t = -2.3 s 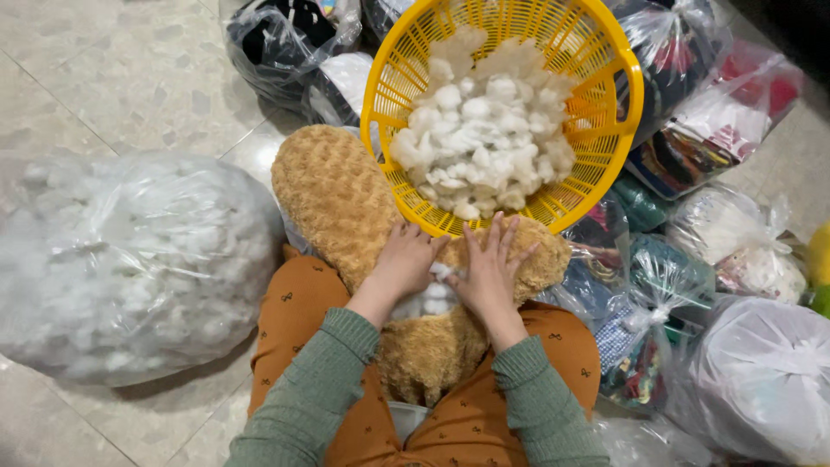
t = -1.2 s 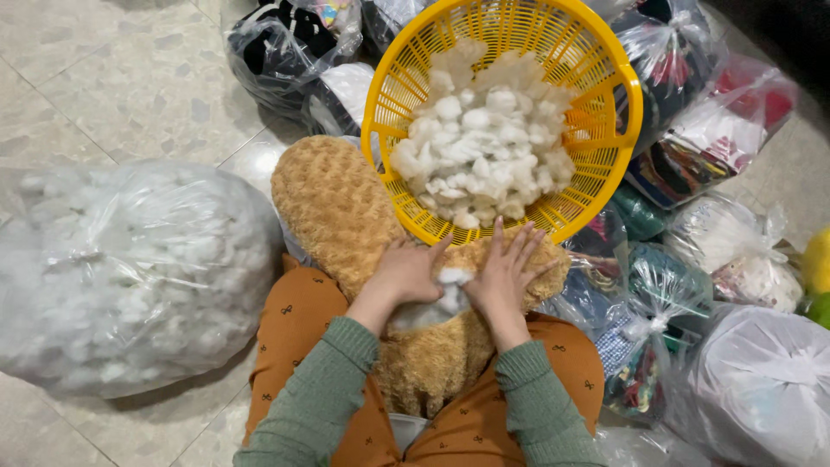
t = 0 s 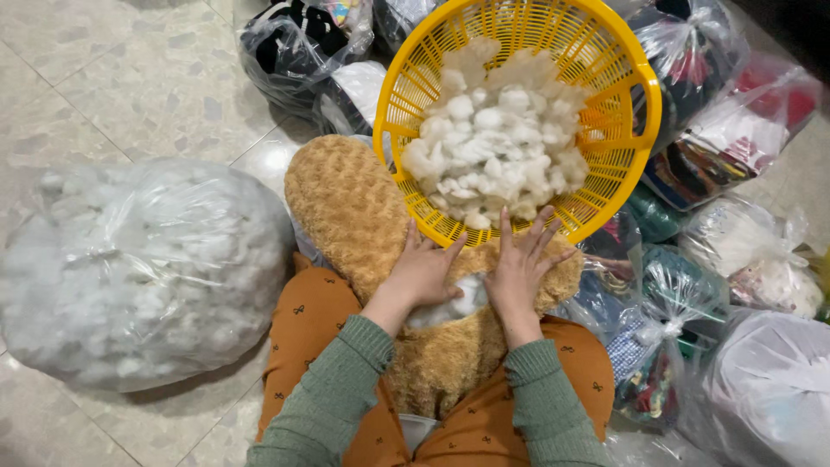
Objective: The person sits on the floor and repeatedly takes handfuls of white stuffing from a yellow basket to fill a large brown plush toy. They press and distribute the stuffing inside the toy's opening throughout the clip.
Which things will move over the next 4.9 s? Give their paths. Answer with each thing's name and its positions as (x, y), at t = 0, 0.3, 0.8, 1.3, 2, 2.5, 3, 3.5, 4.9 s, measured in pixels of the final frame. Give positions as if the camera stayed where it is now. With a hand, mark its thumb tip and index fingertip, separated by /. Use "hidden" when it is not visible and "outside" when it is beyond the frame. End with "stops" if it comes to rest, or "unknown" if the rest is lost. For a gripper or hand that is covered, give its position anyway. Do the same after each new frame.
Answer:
left hand: (464, 293)/(463, 229) (453, 297)/(457, 232) (457, 294)/(456, 234) (447, 293)/(456, 235) (440, 277)/(454, 239) (449, 283)/(455, 240) (438, 278)/(456, 242) (444, 285)/(459, 243) (446, 260)/(464, 237)
right hand: (493, 259)/(504, 208) (488, 279)/(493, 218) (491, 260)/(508, 206) (453, 306)/(477, 231) (455, 291)/(489, 225) (514, 257)/(506, 214) (456, 293)/(488, 234) (495, 267)/(483, 256) (490, 287)/(485, 261)

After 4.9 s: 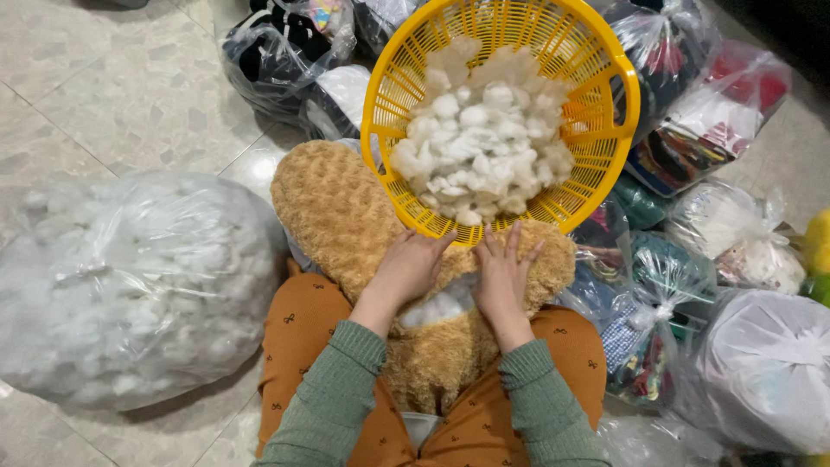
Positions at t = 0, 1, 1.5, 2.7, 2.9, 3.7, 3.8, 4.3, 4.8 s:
large brown plush toy: (416, 288) (416, 289) (418, 292) (431, 301) stops
left hand: (437, 255)/(452, 231) (442, 256)/(456, 228) (458, 262)/(457, 224) (469, 279)/(467, 242) (470, 282)/(469, 240) (465, 277)/(481, 255) (468, 281)/(472, 259) (490, 288)/(462, 236) (468, 285)/(478, 265)
right hand: (484, 278)/(477, 253) (478, 255)/(469, 253) (535, 237)/(587, 229) (521, 281)/(560, 271) (522, 284)/(520, 266) (503, 305)/(517, 295) (506, 301)/(526, 297) (498, 295)/(570, 262) (508, 306)/(541, 266)

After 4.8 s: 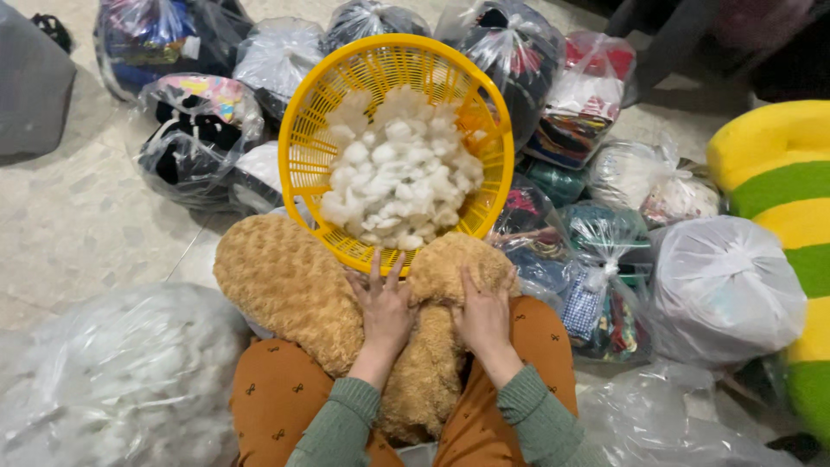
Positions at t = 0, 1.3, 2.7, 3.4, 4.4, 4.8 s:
large brown plush toy: (383, 331) (384, 330) (379, 340) (383, 332) (397, 342) (401, 341)
left hand: (410, 301)/(411, 280) (387, 292)/(365, 264) (390, 294)/(366, 268) (382, 302)/(357, 275) (390, 334)/(384, 306) (400, 344)/(394, 301)
right hand: (452, 305)/(465, 260) (438, 285)/(448, 286) (428, 287)/(432, 256) (414, 282)/(426, 237) (419, 278)/(436, 244) (421, 279)/(440, 245)

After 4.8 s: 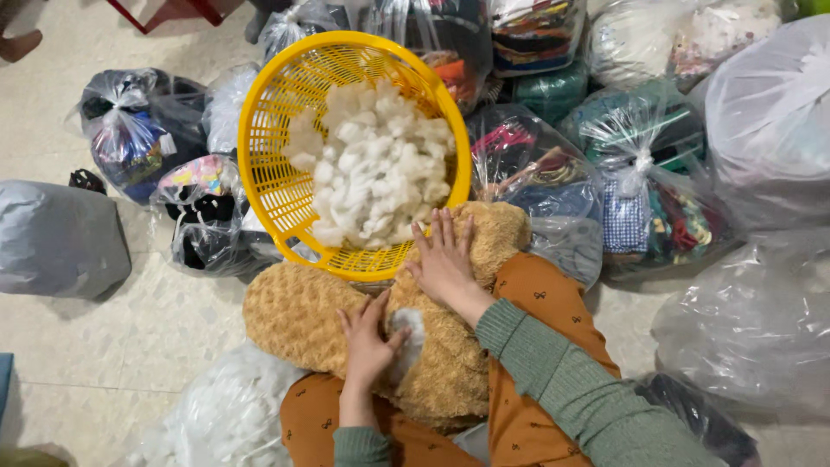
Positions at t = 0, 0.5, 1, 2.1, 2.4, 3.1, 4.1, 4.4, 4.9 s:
large brown plush toy: (405, 324) (408, 323) (414, 321) (410, 326) (410, 325) (415, 335) (394, 333) (388, 354) (372, 375)
left hand: (405, 328)/(385, 291) (406, 304)/(399, 285) (407, 341)/(380, 307) (398, 302)/(396, 292) (405, 323)/(395, 299) (370, 367)/(345, 346) outside outside outside
right hand: (406, 261)/(415, 221) (407, 264)/(415, 221) (410, 265)/(418, 223) (412, 268)/(426, 225) (411, 264)/(426, 224) (409, 259)/(413, 240) (376, 263)/(384, 253) (362, 290)/(371, 276) (336, 337)/(341, 313)

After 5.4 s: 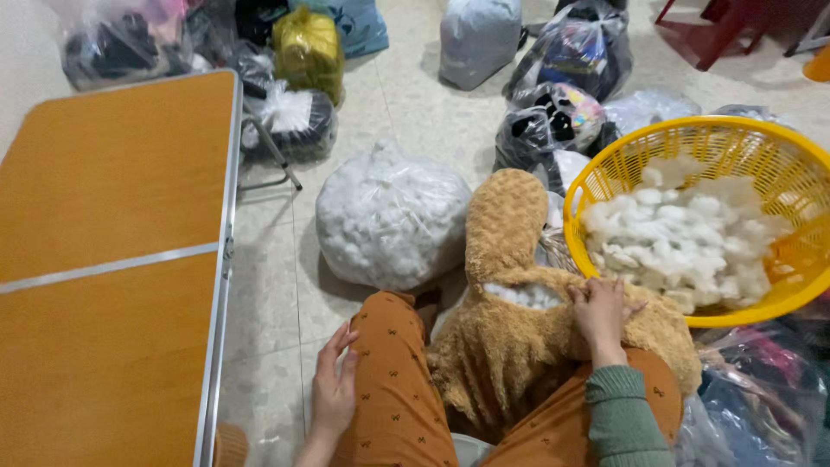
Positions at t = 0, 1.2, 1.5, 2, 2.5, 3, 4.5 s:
large brown plush toy: (532, 318) (442, 322) (454, 322) (446, 319) (437, 295) (435, 279) (415, 299)
left hand: (351, 352)/(344, 325) (354, 281)/(314, 243) (421, 283)/(411, 253) (424, 289)/(413, 258) (408, 262)/(387, 241) (388, 251)/(371, 240) (375, 284)/(353, 267)
right hand: (566, 283)/(580, 279) (453, 340)/(452, 325) (444, 330)/(446, 318) (470, 322)/(464, 308) (447, 266)/(449, 258) (432, 256)/(435, 250) (449, 300)/(445, 296)

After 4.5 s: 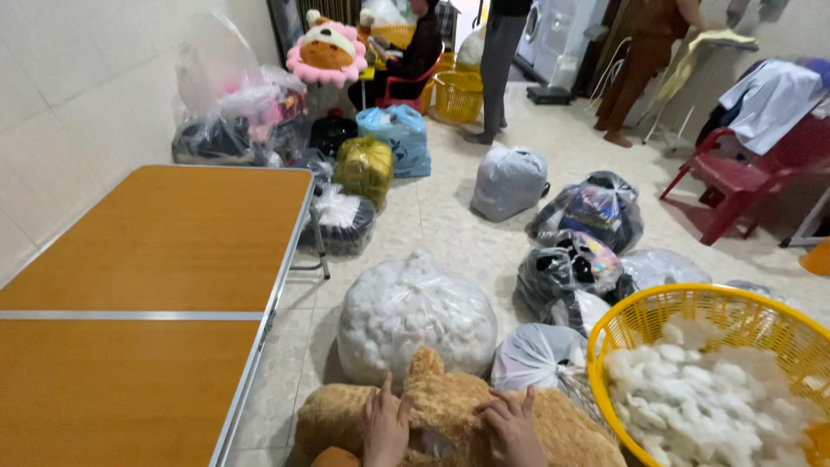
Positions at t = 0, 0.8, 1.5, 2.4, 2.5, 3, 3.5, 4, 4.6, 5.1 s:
large brown plush toy: (447, 418) (470, 457) (512, 448) (503, 458) (502, 457) (520, 438) (538, 440) (651, 424) stops
yellow plastic basket of white stuffing: (720, 389) (720, 389) (720, 389) (720, 389) (720, 389) (720, 389) (730, 390) (711, 392) (715, 383) (702, 337)
left hand: (407, 394)/(386, 372) (419, 430)/(402, 400) (360, 425)/(367, 409) (445, 452)/(435, 407) (444, 448)/(432, 405) (488, 454)/(474, 402) outside/(486, 423) (601, 428)/(596, 383) (651, 436)/(658, 391) (647, 416)/(643, 368)
right hand: (484, 425)/(480, 419) (489, 426)/(482, 415) (482, 413)/(483, 412) (487, 442)/(489, 439) (486, 445)/(488, 439) (540, 391)/(558, 372) (713, 434)/outside outside (736, 466)/outside (727, 455)/(725, 450)

